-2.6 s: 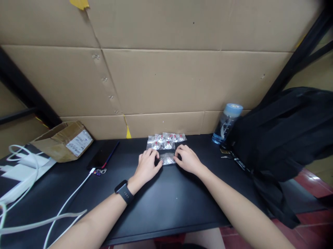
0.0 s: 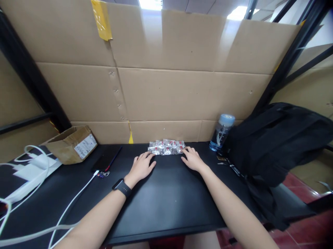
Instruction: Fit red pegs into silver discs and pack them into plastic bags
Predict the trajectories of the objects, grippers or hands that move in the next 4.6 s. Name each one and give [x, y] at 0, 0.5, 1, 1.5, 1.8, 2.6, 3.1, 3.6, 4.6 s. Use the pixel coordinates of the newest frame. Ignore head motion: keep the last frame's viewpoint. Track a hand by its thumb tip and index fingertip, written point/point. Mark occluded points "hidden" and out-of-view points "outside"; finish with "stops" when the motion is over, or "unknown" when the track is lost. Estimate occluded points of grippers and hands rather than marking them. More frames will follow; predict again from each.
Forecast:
clear plastic bag: [178, 150] [178, 150] [178, 150] [178, 150] [178, 150] [178, 150] [179, 149] [175, 156] [168, 163]
left hand: [155, 161]/[155, 155] [151, 158]/[151, 150] [148, 159]/[142, 150] [146, 162]/[142, 153] [145, 162]/[141, 153] [150, 154]/[149, 145] [158, 152]/[159, 145] [167, 154]/[168, 148] [167, 155]/[168, 158]
right hand: [183, 157]/[181, 152] [183, 158]/[181, 148] [183, 156]/[189, 148] [187, 161]/[191, 153] [187, 160]/[191, 153] [182, 155]/[181, 146] [182, 152]/[181, 149] [178, 152]/[177, 154] [171, 158]/[170, 148]

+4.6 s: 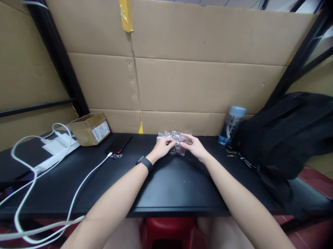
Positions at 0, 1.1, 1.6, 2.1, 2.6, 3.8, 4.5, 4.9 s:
clear plastic bag: [178, 145] [151, 136] [147, 135] stops
clear plastic bag: [175, 141] [175, 141] [175, 141] [183, 145] [180, 142] [183, 143] [184, 144] [188, 140]
left hand: [176, 141]/[176, 145] [153, 137]/[153, 135] [153, 140]/[152, 136] [155, 140]/[157, 139] [173, 142]/[174, 142] [174, 149]/[174, 150] stops
right hand: [180, 143]/[179, 135] [181, 144]/[180, 141] [180, 150]/[177, 146] [188, 150]/[183, 143] [187, 137]/[185, 138] [187, 137]/[186, 140] [188, 136]/[187, 139] [191, 132]/[189, 136]

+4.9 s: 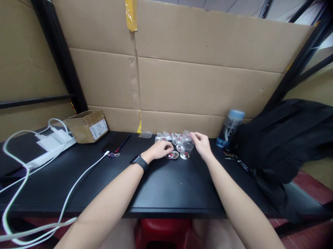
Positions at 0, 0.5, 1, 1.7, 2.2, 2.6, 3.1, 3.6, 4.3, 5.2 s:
clear plastic bag: [187, 141] [187, 136] [179, 145] [147, 132] stops
clear plastic bag: [162, 141] [162, 141] [162, 141] [162, 141] [162, 141] [162, 141] [162, 141] [164, 141] [165, 140] [176, 142]
silver disc with red peg: [181, 148] [181, 148] [181, 148] [181, 148] [181, 148] [181, 149] [184, 150] [186, 153] stops
left hand: [173, 149]/[173, 151] [179, 149]/[187, 144] [176, 148]/[178, 150] [147, 134]/[148, 133] [152, 139]/[150, 138] [151, 139]/[150, 135] [160, 143]/[162, 138] [162, 144]/[163, 140] [163, 136]/[163, 137] [175, 151]/[176, 138]
right hand: [191, 134]/[188, 137] [193, 131]/[190, 136] [181, 143]/[181, 137] [185, 140]/[184, 134] [186, 142]/[184, 137] [180, 148]/[176, 147] [185, 144]/[180, 145] [185, 149]/[183, 150] [181, 146]/[180, 144] [183, 138]/[182, 142]

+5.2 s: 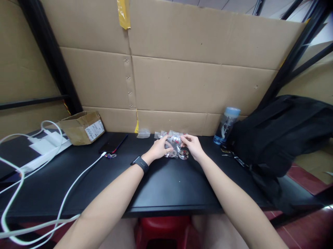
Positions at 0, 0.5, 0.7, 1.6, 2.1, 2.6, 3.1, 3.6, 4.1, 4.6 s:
clear plastic bag: [174, 141] [174, 139] [175, 138] [175, 138] [177, 137] [177, 135] [176, 137] [175, 136] [176, 135] [173, 137]
left hand: [172, 150]/[173, 137] [173, 148]/[173, 137] [174, 149]/[174, 138] [174, 140]/[175, 140] [174, 139]/[175, 141] [174, 141]/[177, 139] [172, 144]/[176, 135] [173, 144]/[175, 130] [166, 142]/[173, 127] [173, 146]/[177, 145]
right hand: [180, 137]/[180, 141] [181, 136]/[180, 138] [182, 135]/[181, 136] [181, 135]/[181, 135] [178, 140]/[180, 138] [181, 137]/[185, 137] [178, 142]/[177, 138] [177, 143]/[177, 133] [180, 141]/[181, 130] [176, 142]/[177, 133]

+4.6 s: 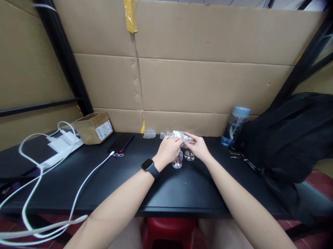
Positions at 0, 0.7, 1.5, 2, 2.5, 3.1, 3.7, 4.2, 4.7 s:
clear plastic bag: [178, 137] [173, 136] [151, 132] stops
clear plastic bag: hidden [183, 141] [183, 141] [182, 141] [188, 143] [198, 143] [197, 144] [198, 142] [199, 142]
left hand: [179, 147]/[183, 145] [170, 142]/[174, 144] [150, 141]/[154, 136] [150, 142]/[154, 137] [149, 142]/[153, 135] [152, 141]/[155, 135] [163, 145]/[167, 142] [164, 146]/[168, 144] [164, 146]/[168, 145]
right hand: [182, 143]/[183, 133] [183, 142]/[182, 134] [185, 143]/[182, 136] [182, 149]/[180, 149] [188, 146]/[188, 147] [202, 149]/[199, 144] [201, 149]/[195, 141] [200, 144]/[199, 140] [202, 143]/[200, 140]

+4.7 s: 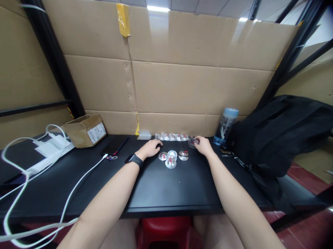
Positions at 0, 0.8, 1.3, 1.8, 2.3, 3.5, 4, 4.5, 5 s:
clear plastic bag: [193, 142] [191, 143] [191, 136] [186, 138] [183, 141] [179, 144] [179, 145] [179, 144] [182, 140]
right hand: [196, 144]/[193, 141] [193, 144]/[191, 141] [191, 137]/[191, 132] [188, 139]/[190, 132] [185, 141]/[188, 134] [182, 141]/[185, 137] [182, 141]/[184, 137] [183, 139]/[185, 135] [187, 135]/[189, 132]

